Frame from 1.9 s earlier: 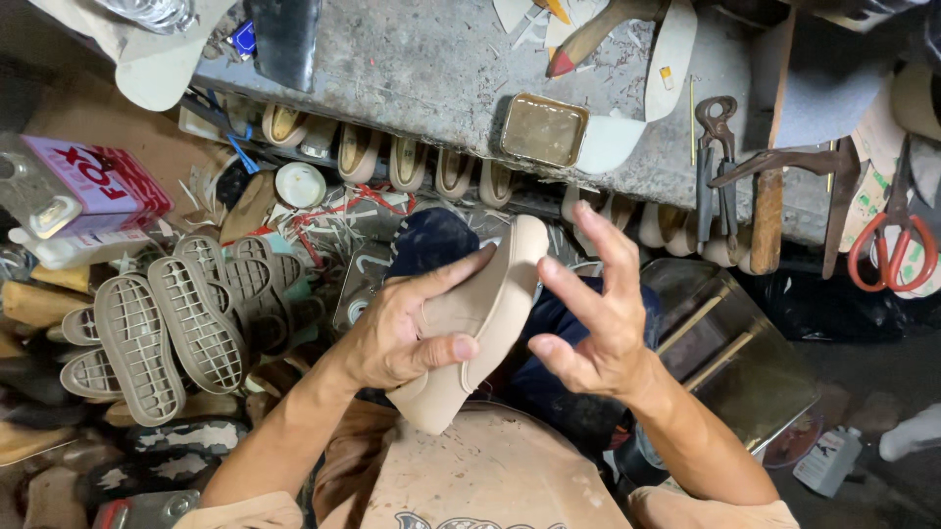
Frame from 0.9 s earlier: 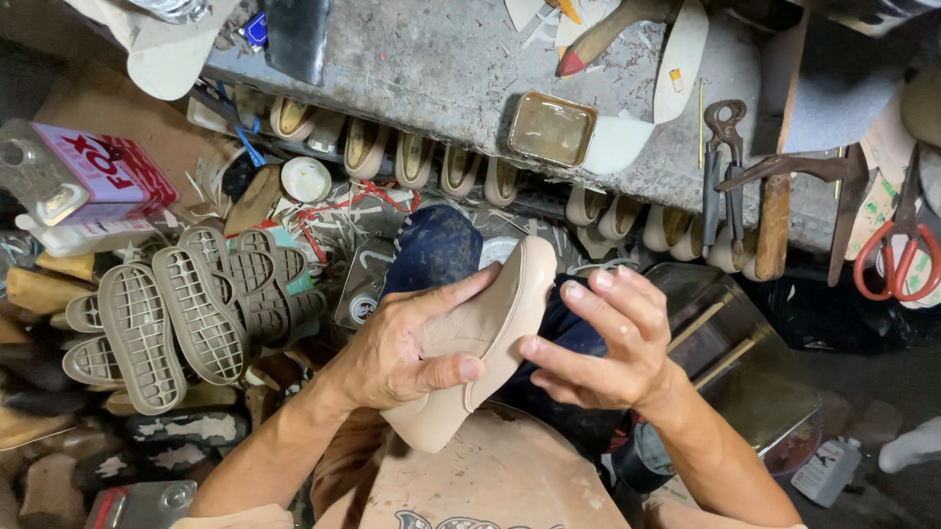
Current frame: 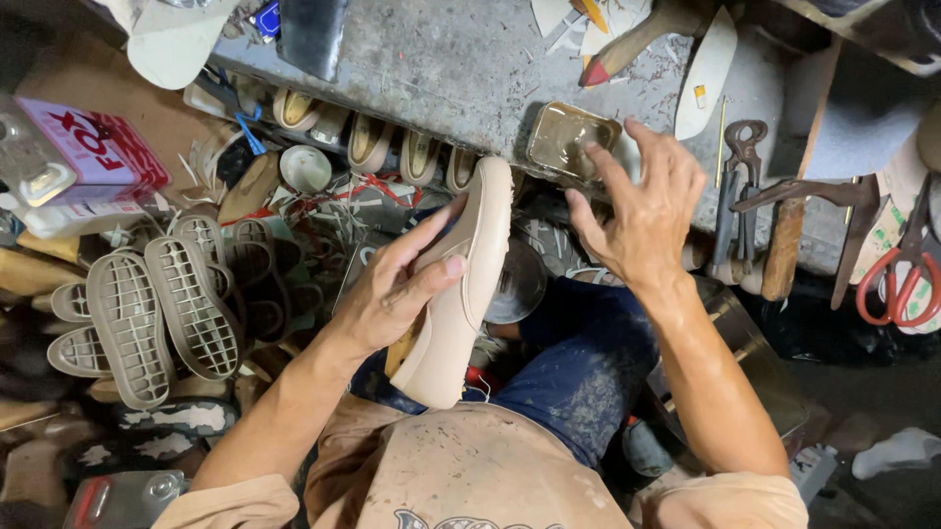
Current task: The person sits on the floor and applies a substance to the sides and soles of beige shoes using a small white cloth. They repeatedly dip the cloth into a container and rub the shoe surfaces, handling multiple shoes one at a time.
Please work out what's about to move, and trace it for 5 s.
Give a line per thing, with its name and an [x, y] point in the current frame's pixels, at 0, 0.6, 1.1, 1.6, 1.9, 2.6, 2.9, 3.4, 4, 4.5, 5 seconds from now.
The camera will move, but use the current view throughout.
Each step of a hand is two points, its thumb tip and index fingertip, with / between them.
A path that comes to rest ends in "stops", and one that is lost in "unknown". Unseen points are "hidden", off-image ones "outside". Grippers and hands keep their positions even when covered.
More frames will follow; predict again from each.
beige slip-on shoe on a last: [462, 288] [485, 299] [489, 311] [478, 303] [462, 284] [482, 275] [488, 291] [495, 308] [491, 314] [488, 318] [458, 296]
left hand: [462, 271]/[463, 202] [496, 297]/[494, 222] [502, 306]/[501, 235] [489, 288]/[484, 221] [459, 257]/[454, 207] [482, 244]/[479, 191] [494, 266]/[490, 206] [508, 305]/[508, 229] [507, 318]/[510, 241] [497, 317]/[503, 244] [446, 291]/[460, 231]
right hand: [573, 196]/[591, 163] [541, 327]/[536, 266] [527, 352]/[520, 316] [545, 364]/[537, 321] [559, 193]/[579, 139] [565, 295]/[573, 243] [526, 369]/[511, 317] [569, 348]/[556, 289] [577, 336]/[559, 272] [587, 310]/[565, 250] [560, 193]/[585, 131]

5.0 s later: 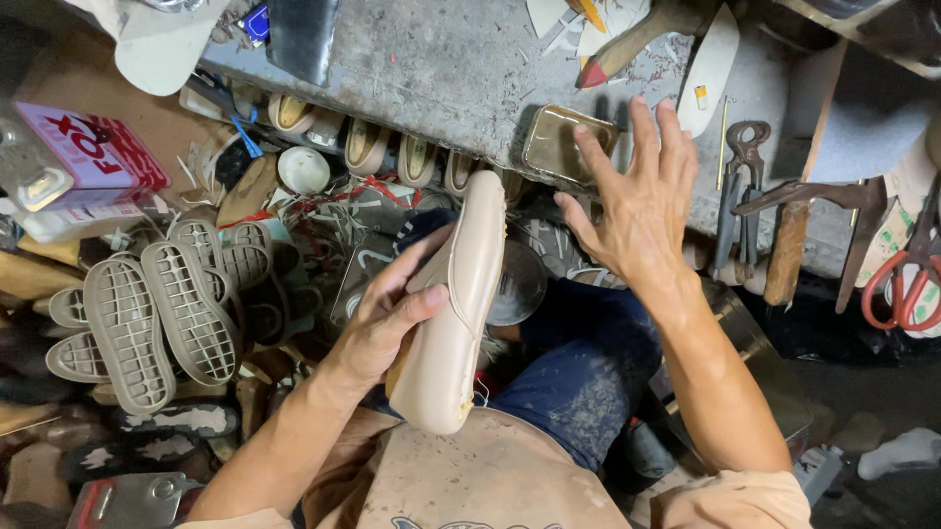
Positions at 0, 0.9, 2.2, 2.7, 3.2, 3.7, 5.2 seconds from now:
beige slip-on shoe on a last: [453, 306] [493, 274] [481, 283] [464, 267] [490, 236] [496, 279] [506, 333]
left hand: [440, 302]/[456, 239] [482, 255]/[489, 195] [474, 262]/[477, 208] [454, 239]/[456, 191] [482, 207]/[484, 157] [495, 247]/[497, 199] [506, 322]/[506, 263]
right hand: [559, 198]/[584, 135] [538, 355]/[520, 284] [598, 356]/[582, 288] [560, 197]/[584, 153] [553, 347]/[550, 282] [532, 427]/[508, 375] [604, 408]/[573, 348]

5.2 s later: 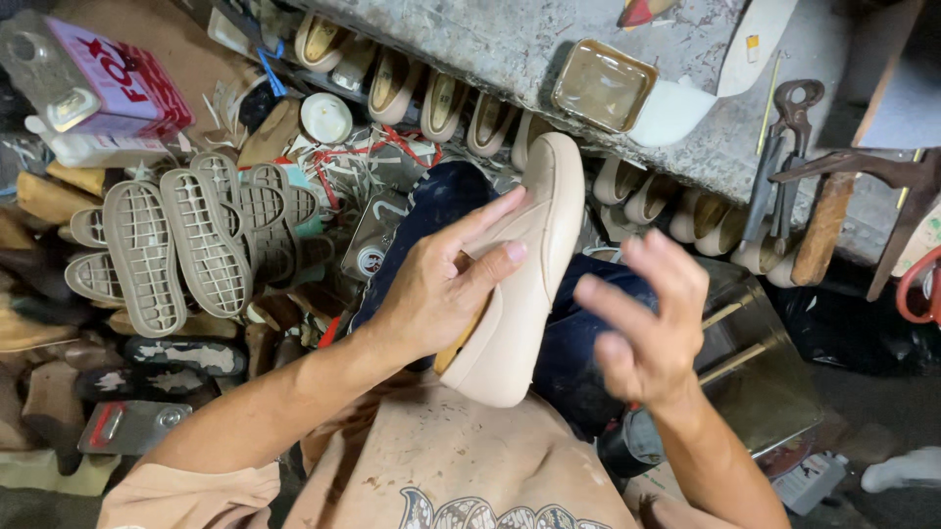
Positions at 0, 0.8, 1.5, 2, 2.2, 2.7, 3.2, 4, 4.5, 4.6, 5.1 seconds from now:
beige slip-on shoe on a last: [518, 273] [498, 152] [526, 183] [531, 197] [532, 202] [534, 215] [525, 218] [515, 241] [477, 285] [513, 298] [466, 265]
left hand: [520, 258]/[524, 204] [497, 121]/[494, 75] [533, 159]/[533, 105] [537, 183]/[540, 124] [540, 189]/[545, 133] [540, 206]/[549, 149] [528, 210]/[536, 156] [516, 212]/[524, 162] [438, 267]/[480, 221] [460, 274]/[496, 264] [445, 204]/[472, 230]
right hand: [613, 355]/[586, 295] [626, 159]/[640, 137] [548, 339]/[542, 285] [567, 334]/[550, 276] [574, 327]/[552, 267] [561, 316]/[562, 251] [586, 343]/[555, 293] [630, 433]/[578, 379] [628, 236]/[626, 192] [666, 211]/[689, 157] [580, 151]/[610, 94]

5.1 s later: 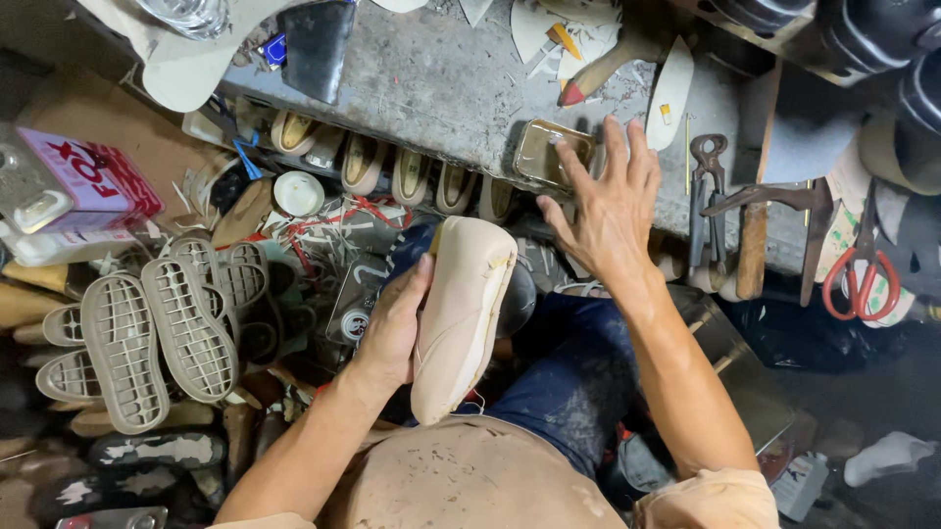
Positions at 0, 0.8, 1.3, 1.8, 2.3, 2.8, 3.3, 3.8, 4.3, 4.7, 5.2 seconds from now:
beige slip-on shoe on a last: [460, 316] [482, 267] [491, 281] [484, 279] [459, 261] [480, 272] [489, 291] [486, 292] [490, 299] [493, 304] [445, 295]
left hand: [436, 264]/[461, 284] [445, 281]/[450, 248] [457, 290]/[453, 259] [452, 262]/[461, 261] [431, 202]/[441, 223] [464, 216]/[472, 227] [477, 237]/[484, 240] [474, 243]/[477, 243] [477, 259]/[482, 255] [478, 270]/[483, 263] [398, 281]/[436, 268]
right hand: [544, 206]/[562, 158] [575, 310]/[564, 264] [529, 338]/[522, 315] [569, 305]/[569, 252] [556, 194]/[575, 155] [550, 272]/[555, 219] [527, 328]/[520, 288] [558, 361]/[527, 322] [549, 333]/[534, 285] [585, 322]/[553, 275] [557, 212]/[575, 154]

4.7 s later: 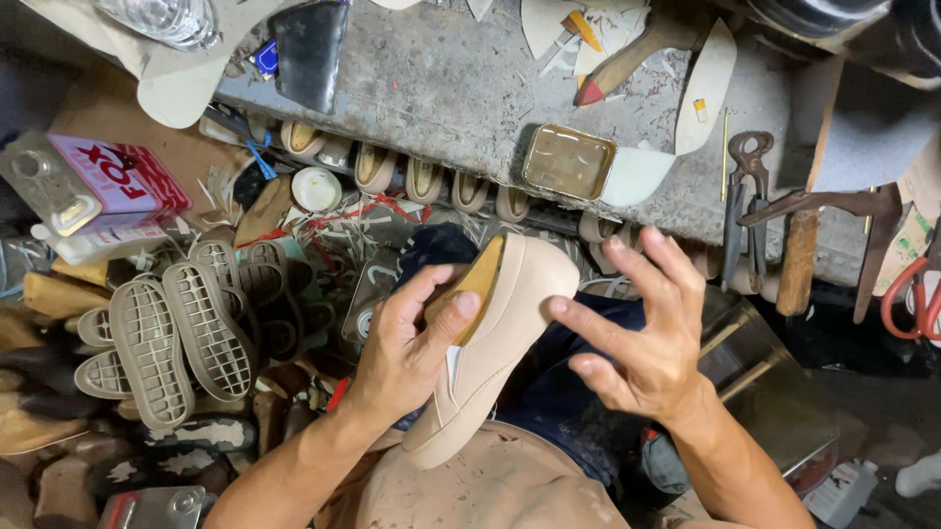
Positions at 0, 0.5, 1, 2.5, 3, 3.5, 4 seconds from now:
beige slip-on shoe on a last: [490, 341] [446, 318] [444, 307] [504, 303] [492, 297] [460, 261] [472, 229]
left hand: [472, 307]/[482, 292] [395, 305]/[438, 289] [395, 303]/[471, 293] [484, 322]/[500, 244] [478, 312]/[477, 238] [449, 280]/[450, 218] [451, 238]/[460, 190]
right hand: [586, 373]/[556, 312] [569, 226]/[589, 163] [573, 214]/[598, 169] [554, 376]/[549, 312] [531, 406]/[513, 345] [557, 218]/[576, 154] [597, 229]/[610, 209]

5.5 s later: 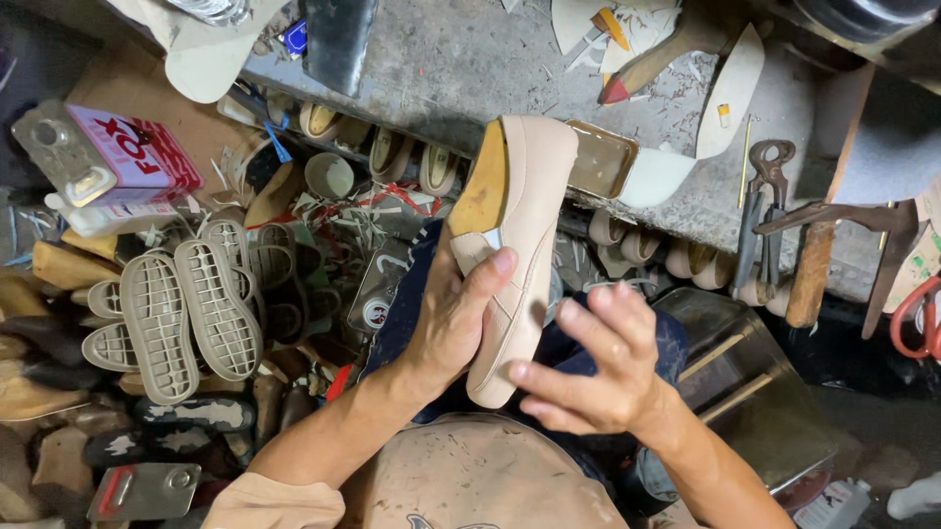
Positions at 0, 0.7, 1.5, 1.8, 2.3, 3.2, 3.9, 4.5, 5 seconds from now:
beige slip-on shoe on a last: [512, 256] [476, 244] [515, 264] [530, 308] [515, 350] [507, 272] [521, 273] [520, 285] [519, 292]
left hand: [506, 265]/[497, 205] [476, 221]/[473, 205] [519, 241]/[499, 201] [544, 296]/[512, 236] [526, 327]/[499, 283] [502, 235]/[498, 232] [518, 219]/[520, 247] [515, 229]/[513, 250] [518, 243]/[504, 257]
right hand: [533, 420]/[513, 378] [585, 210]/[604, 171] [547, 437]/[540, 395] [573, 445]/[558, 382] [543, 488]/[529, 484] [604, 214]/[622, 182] [559, 364]/[554, 309] [549, 372]/[547, 342] [542, 398]/[529, 385]

